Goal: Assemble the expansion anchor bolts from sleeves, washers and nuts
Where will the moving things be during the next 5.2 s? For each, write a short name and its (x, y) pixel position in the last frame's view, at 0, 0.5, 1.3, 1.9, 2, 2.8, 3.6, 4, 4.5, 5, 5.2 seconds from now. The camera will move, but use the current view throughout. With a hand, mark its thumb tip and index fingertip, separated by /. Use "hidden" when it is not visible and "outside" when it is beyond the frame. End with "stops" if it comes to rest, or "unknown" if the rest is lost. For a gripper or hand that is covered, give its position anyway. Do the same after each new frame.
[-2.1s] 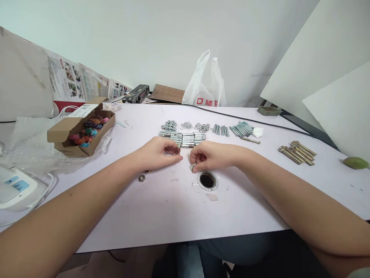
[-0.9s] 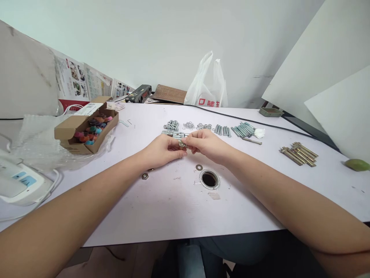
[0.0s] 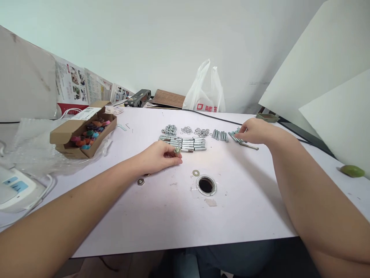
brass anchor bolt with sleeve: (177, 151) (175, 152) (156, 153) (158, 152) (158, 152) (169, 157) stops
brass flat washer: (177, 151) (175, 151) (156, 153) (159, 150) (159, 151) hidden hidden hidden hidden hidden hidden
brass hex nut: (147, 175) (147, 175) (147, 175) (145, 180) (150, 178) (167, 154) stops
left hand: (182, 161)/(180, 162) (180, 165)/(179, 163) (154, 162)/(159, 162) (161, 164)/(166, 163) (161, 165)/(165, 164) (169, 167)/(171, 166) (168, 168)/(170, 167) (168, 168)/(173, 166) (169, 170)/(167, 168) (171, 170)/(166, 169) (170, 170)/(172, 168)
right hand: (235, 139)/(242, 138) (211, 144)/(217, 146) (148, 179)/(151, 178) (144, 185)/(143, 181) (149, 184)/(150, 183) (172, 153)/(161, 156) (169, 154)/(159, 153) (169, 151)/(160, 153) (171, 158)/(162, 154) (167, 165)/(167, 150) (173, 155)/(177, 160)

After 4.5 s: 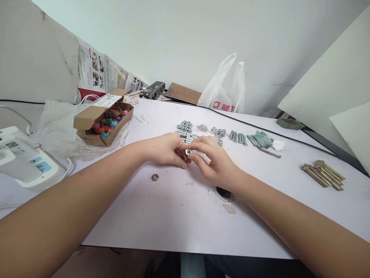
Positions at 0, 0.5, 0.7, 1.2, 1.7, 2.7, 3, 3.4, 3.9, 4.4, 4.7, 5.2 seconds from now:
brass anchor bolt with sleeve: (187, 156) (187, 155) (187, 154) (188, 155) (193, 154) (319, 169) (325, 169) hidden hidden hidden hidden hidden
brass hex nut: (155, 178) (155, 178) (155, 178) (155, 178) (155, 178) (155, 178) (155, 178) (155, 178) (156, 177) (177, 161) (180, 163) (186, 166)
brass threaded bolt: (270, 153) (270, 153) (270, 153) (270, 153) (270, 153) (270, 153) (270, 153) hidden hidden hidden (267, 149) (214, 165)
left hand: (187, 168)/(185, 165) (190, 168)/(184, 166) (189, 168)/(189, 166) (188, 168)/(190, 165) (190, 167)/(188, 165) (197, 150)/(194, 150) (197, 146)/(193, 148) (179, 142)/(171, 147) (156, 185)/(163, 172) (180, 169)/(178, 169) (197, 169)/(193, 171) (220, 161)/(219, 157)
right hand: (192, 156)/(183, 151) (187, 163)/(188, 147) (198, 153)/(200, 159) (204, 147)/(191, 147) (190, 161)/(186, 148) (310, 169)/(312, 169) (323, 159)/(323, 160) (260, 165)/(260, 154) (255, 143)/(257, 147) (263, 152)/(264, 150) (271, 156)/(272, 155) (220, 162)/(220, 169)

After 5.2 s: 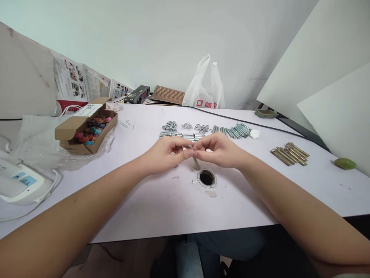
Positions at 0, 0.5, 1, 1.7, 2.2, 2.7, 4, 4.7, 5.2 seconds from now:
brass threaded bolt: (195, 158) (183, 148) (184, 151) (186, 152) stops
brass flat washer: (197, 167) (197, 167) (193, 170) (186, 149) (186, 151) (204, 133) (251, 119) (204, 140) hidden
brass expansion sleeve: hidden hidden hidden hidden hidden hidden (166, 146) (177, 137) (197, 133)
left hand: (195, 153)/(197, 150) (188, 150)/(187, 152) (185, 157)/(185, 156) (185, 158)/(189, 158) (185, 158)/(187, 159) (186, 161)/(187, 160) (163, 149)/(158, 150) (173, 145)/(168, 150) (187, 159)/(187, 142)
right hand: (195, 154)/(198, 161) (199, 169)/(199, 166) (192, 173)/(194, 169) (184, 145)/(191, 155) (185, 145)/(189, 156) (209, 130)/(209, 129) (250, 117)/(255, 121) (202, 139)/(208, 147) (194, 133)/(195, 142)

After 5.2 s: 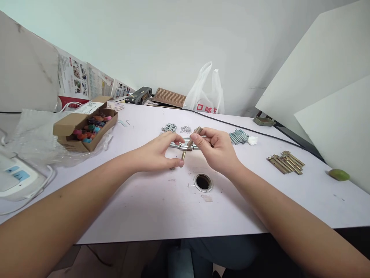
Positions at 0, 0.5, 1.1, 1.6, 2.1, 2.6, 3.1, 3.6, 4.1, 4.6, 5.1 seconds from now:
brass hex nut: (172, 167) (172, 167) (172, 167) (172, 167) (172, 167) (171, 164) (179, 155) (180, 156) (180, 154) (181, 155) (174, 182)
brass threaded bolt: (183, 157) (183, 160) (184, 156) (183, 155) (179, 154) (174, 150) (180, 157) stops
brass flat washer: hidden hidden (186, 147) (181, 151) (178, 152) (173, 149) hidden hidden hidden hidden (179, 155)
brass expansion sleeve: (194, 137) (184, 157) (183, 158) (182, 157) (177, 156) (173, 152) (178, 159) (179, 159) (179, 159) (180, 158) (177, 154)
left hand: (184, 162)/(185, 144) (179, 166)/(182, 165) (185, 164)/(185, 164) (183, 164)/(185, 163) (180, 162)/(181, 163) (176, 159)/(174, 160) (181, 166)/(180, 167) (182, 165)/(181, 167) (182, 165)/(175, 169) (181, 166)/(177, 169) (181, 165)/(180, 168)
right hand: (192, 137)/(193, 145) (184, 148)/(185, 153) (188, 146)/(185, 144) (183, 150)/(179, 153) (178, 176)/(189, 185) (173, 166)/(173, 168) (181, 155)/(180, 155) (184, 156)/(179, 154) (181, 159)/(181, 155) (183, 156)/(182, 155) (184, 155)/(183, 154)

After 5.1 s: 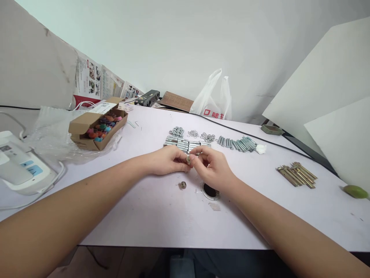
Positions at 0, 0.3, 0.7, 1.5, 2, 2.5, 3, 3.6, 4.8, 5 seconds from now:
brass hex nut: (182, 185) (188, 204) (191, 198) (192, 158) (191, 158) (193, 158) (192, 159) (191, 160) (237, 153) hidden
brass threaded bolt: (188, 159) (185, 154) (187, 155) (191, 160) (190, 161) (191, 161) (190, 161) (191, 162) (235, 160) (307, 164)
brass expansion sleeve: (186, 157) (184, 155) (187, 156) (188, 160) (189, 162) (190, 162) (190, 163) (190, 163) (234, 161) (307, 164)
left hand: (190, 168)/(188, 172) (186, 163)/(188, 164) (187, 165)/(189, 166) (193, 169)/(188, 173) (190, 170)/(188, 172) (191, 170)/(189, 173) (193, 170)/(186, 173) (192, 170)/(191, 172) (199, 171)/(199, 165) (198, 167)/(196, 165)
right hand: (195, 158)/(193, 157) (178, 204)/(184, 195) (185, 207)/(190, 198) (194, 165)/(189, 158) (195, 160)/(186, 156) (194, 162)/(189, 156) (195, 166)/(192, 158) (212, 152)/(197, 152) (235, 156)/(230, 157) (292, 162)/(297, 167)

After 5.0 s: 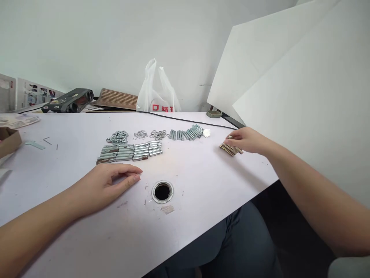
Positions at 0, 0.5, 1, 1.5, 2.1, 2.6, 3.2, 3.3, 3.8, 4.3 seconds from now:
silver threaded bolt: (171, 134) (171, 134) (171, 134) (171, 134) (171, 134) (171, 137) (122, 152) (120, 157) (128, 170) (130, 170)
left hand: (140, 180)/(142, 176) (140, 179)/(141, 177) (132, 173)/(134, 176) (104, 159)/(109, 164) (101, 156)/(105, 162) (103, 157)/(106, 163) (125, 159)/(126, 167) (126, 162)/(126, 169) (128, 179)/(121, 184) (127, 182)/(122, 186)
right hand: (224, 143)/(228, 146) (226, 143)/(229, 143) (202, 144)/(200, 144) (153, 158)/(154, 155) (168, 136)/(175, 137) (173, 139)/(179, 141) (122, 168)/(137, 174) (125, 172)/(139, 175) (167, 137)/(170, 138) (168, 139)/(174, 141)

